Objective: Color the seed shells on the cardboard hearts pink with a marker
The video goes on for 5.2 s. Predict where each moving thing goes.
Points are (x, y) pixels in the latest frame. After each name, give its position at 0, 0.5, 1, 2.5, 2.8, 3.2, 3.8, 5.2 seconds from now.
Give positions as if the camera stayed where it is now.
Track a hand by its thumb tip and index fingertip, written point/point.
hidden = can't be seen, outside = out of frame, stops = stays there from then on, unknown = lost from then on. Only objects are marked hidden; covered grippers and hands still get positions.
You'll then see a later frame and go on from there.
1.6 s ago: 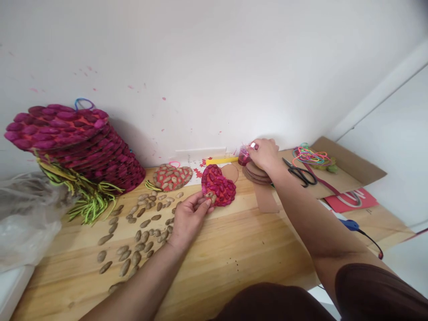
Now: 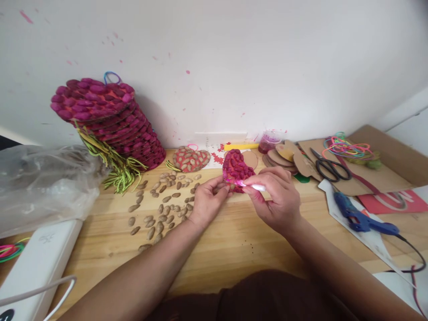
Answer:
white and pink marker: (246, 185) (246, 184) (249, 181) (248, 181) (251, 180) (253, 178) (250, 180) (257, 175)
right hand: (245, 185)/(245, 186) (247, 184)/(244, 184) (249, 181)/(246, 180) (251, 180)/(249, 181) (253, 178)/(251, 179) (255, 177)/(253, 178) (253, 177)/(252, 178) (259, 173)/(256, 174)

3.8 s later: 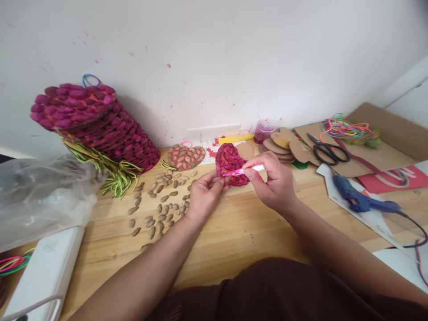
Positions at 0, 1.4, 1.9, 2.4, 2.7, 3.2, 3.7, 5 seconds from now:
white and pink marker: (244, 171) (251, 166) (247, 170) (243, 174) (243, 172) (245, 171) (247, 171) (277, 117)
right hand: (247, 168)/(246, 169) (253, 163)/(250, 165) (249, 168)/(248, 168) (243, 174)/(243, 175) (244, 171)/(242, 172) (247, 170)/(246, 170) (248, 171)/(245, 172) (275, 114)/(277, 117)

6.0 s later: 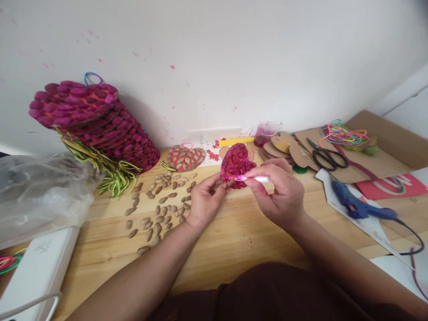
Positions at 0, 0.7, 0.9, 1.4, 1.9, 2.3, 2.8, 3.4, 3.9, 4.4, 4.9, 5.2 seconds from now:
right hand: (248, 178)/(247, 178) (253, 172)/(252, 172) (252, 173)/(251, 173) (247, 176)/(247, 176) (245, 180)/(244, 180) (254, 172)/(252, 172) (255, 170)/(253, 170) (245, 179)/(245, 180) (248, 176)/(246, 177) (252, 174)/(251, 174) stops

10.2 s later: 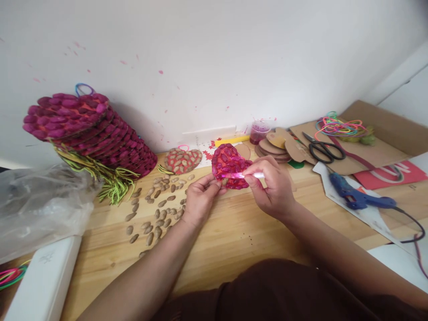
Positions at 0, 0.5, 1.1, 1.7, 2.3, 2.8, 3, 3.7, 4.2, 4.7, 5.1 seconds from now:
white and pink marker: (245, 176) (245, 174) (243, 177) (243, 176) (287, 123) (267, 121) (270, 119) (267, 144) (247, 169) stops
right hand: (246, 175)/(245, 177) (248, 174)/(245, 176) (246, 176)/(244, 178) (246, 173)/(245, 176) (287, 118)/(288, 120) (262, 121)/(265, 123) (264, 119)/(266, 121) (269, 132)/(270, 139) (242, 168)/(246, 165) stops

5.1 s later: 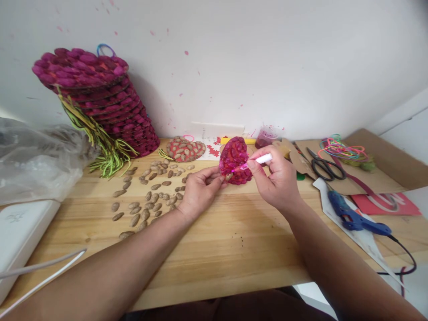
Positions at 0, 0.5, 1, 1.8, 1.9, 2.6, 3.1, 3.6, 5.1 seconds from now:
white and pink marker: (251, 164) (247, 169) (249, 167) (242, 171) (243, 173) (241, 173) (242, 175) (241, 176) (244, 173)
right hand: (250, 161)/(252, 162) (245, 167)/(247, 170) (246, 165)/(247, 167) (240, 171)/(241, 173) (239, 173)/(241, 174) (238, 174)/(239, 176) (237, 176)/(239, 177) (237, 178)/(238, 179) (240, 176)/(241, 177)

